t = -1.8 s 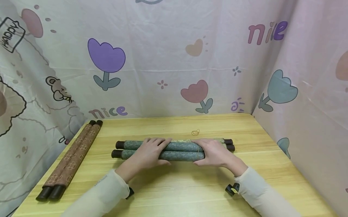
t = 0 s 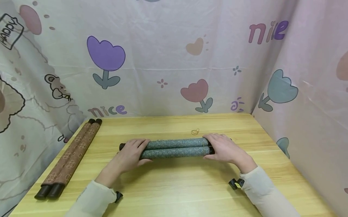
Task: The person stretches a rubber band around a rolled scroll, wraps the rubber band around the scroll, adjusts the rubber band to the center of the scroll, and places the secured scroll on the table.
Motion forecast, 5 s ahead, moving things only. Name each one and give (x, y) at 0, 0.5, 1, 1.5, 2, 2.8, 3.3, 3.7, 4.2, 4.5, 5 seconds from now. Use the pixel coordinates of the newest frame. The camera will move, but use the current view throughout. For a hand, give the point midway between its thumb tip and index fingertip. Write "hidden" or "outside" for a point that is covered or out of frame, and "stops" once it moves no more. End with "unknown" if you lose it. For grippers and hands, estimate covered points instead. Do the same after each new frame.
teal patterned scroll: (171, 148) (174, 152) (173, 155) (176, 153) (175, 153) (176, 156) (176, 155) (175, 152) (175, 153) stops
thin yellow rubber band: (204, 146) (204, 148) (204, 150) (204, 152) (204, 152) (204, 154) (204, 154) (203, 151) (202, 152) stops
left hand: (147, 152) (148, 155) (148, 158) (151, 156) stops
right hand: (200, 148) (200, 153) (196, 157) (197, 155) (200, 154) (196, 157) (197, 156) (199, 153) (199, 155) (198, 155) (195, 157)

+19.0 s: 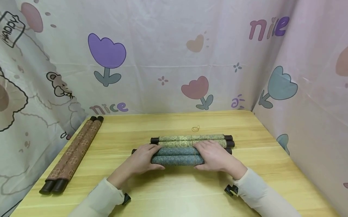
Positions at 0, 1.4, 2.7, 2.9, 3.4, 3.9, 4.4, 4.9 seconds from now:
right hand: (190, 157) (187, 158) (184, 160) (184, 160) (189, 158) (189, 158) (183, 156) (186, 155)

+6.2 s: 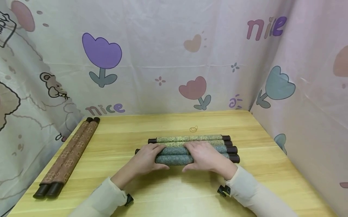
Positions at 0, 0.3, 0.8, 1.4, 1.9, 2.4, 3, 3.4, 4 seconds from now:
teal patterned scroll: (186, 155) (185, 154) (186, 154) (184, 153) (184, 153) (184, 152) (189, 151) (193, 152) (194, 155)
left hand: (164, 158) (163, 157) (164, 157) (162, 156) (161, 156) (161, 156) (167, 154) (171, 155) (173, 158)
right hand: (180, 158) (182, 157) (180, 156) (186, 153) (197, 152) (205, 153) (209, 151) (212, 152) (213, 155)

